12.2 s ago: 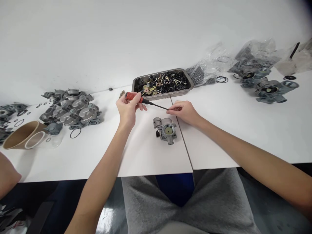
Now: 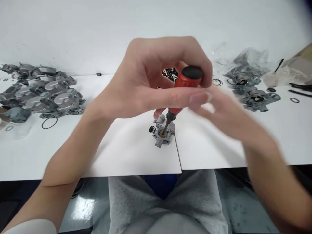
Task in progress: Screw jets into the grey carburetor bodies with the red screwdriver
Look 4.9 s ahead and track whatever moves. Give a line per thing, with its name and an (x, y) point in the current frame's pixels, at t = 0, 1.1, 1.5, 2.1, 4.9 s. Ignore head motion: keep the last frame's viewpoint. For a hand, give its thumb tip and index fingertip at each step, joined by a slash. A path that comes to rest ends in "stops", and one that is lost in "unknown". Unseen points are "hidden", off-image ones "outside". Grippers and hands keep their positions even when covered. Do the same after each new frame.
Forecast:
red-handled screwdriver: (181, 91) (184, 101) (173, 100) (165, 96) hidden
right hand: (173, 125)/(176, 98) (155, 143)/(166, 120) (155, 143)/(167, 120) (157, 143)/(165, 117) (69, 111)/(65, 84)

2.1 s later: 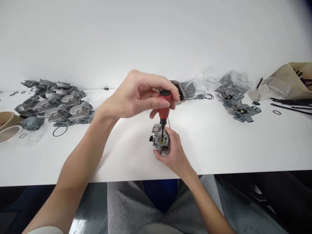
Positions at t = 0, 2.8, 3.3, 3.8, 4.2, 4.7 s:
red-handled screwdriver: (164, 110) hidden hidden (140, 115) (150, 117) (151, 117)
grey carburetor body: hidden (82, 111) (90, 106) (150, 105) (169, 134) (161, 131)
right hand: (157, 149)/(165, 126) (82, 121)/(80, 98) (87, 113)/(88, 98) (147, 118)/(149, 92) (176, 138)/(168, 129) (161, 138)/(160, 125)

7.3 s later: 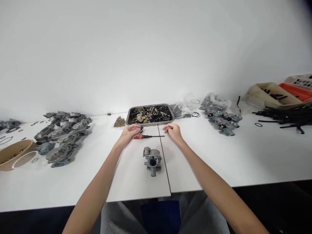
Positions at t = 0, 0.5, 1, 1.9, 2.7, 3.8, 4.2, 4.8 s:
brass shaft with black lever: (140, 128) (140, 130) (140, 129) (137, 126) (138, 123) (139, 159) (137, 161) (143, 162)
left hand: (141, 129)/(141, 128) (139, 128)/(139, 130) (137, 128)/(138, 127) (135, 128)/(134, 123) (135, 127)/(135, 122) (136, 153)/(135, 158) (134, 154)/(131, 162) (139, 163)/(140, 159)
right hand: (169, 130)/(164, 130) (164, 115)/(161, 114) (151, 109)/(153, 107) (138, 108)/(141, 106) (138, 117)/(138, 116) (150, 175)/(152, 148) stops

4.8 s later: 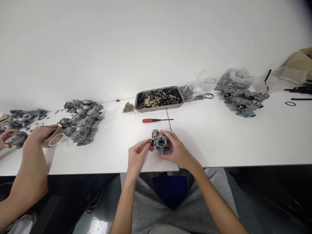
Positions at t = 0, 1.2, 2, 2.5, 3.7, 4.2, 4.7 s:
red-handled screwdriver: (154, 120) (154, 120) (154, 120) (154, 120) (116, 108) (116, 108) (113, 106)
left hand: (149, 143)/(150, 140) (151, 144)/(151, 144) (152, 147)/(155, 143) (144, 118)/(144, 115) (117, 103)/(118, 106) (118, 103)/(118, 105) (114, 102)/(116, 104)
right hand: (160, 154)/(160, 130) (160, 154)/(160, 130) (162, 153)/(158, 128) (169, 107)/(170, 112) (172, 108)/(171, 111) (171, 109)/(171, 113) (170, 109)/(170, 114)

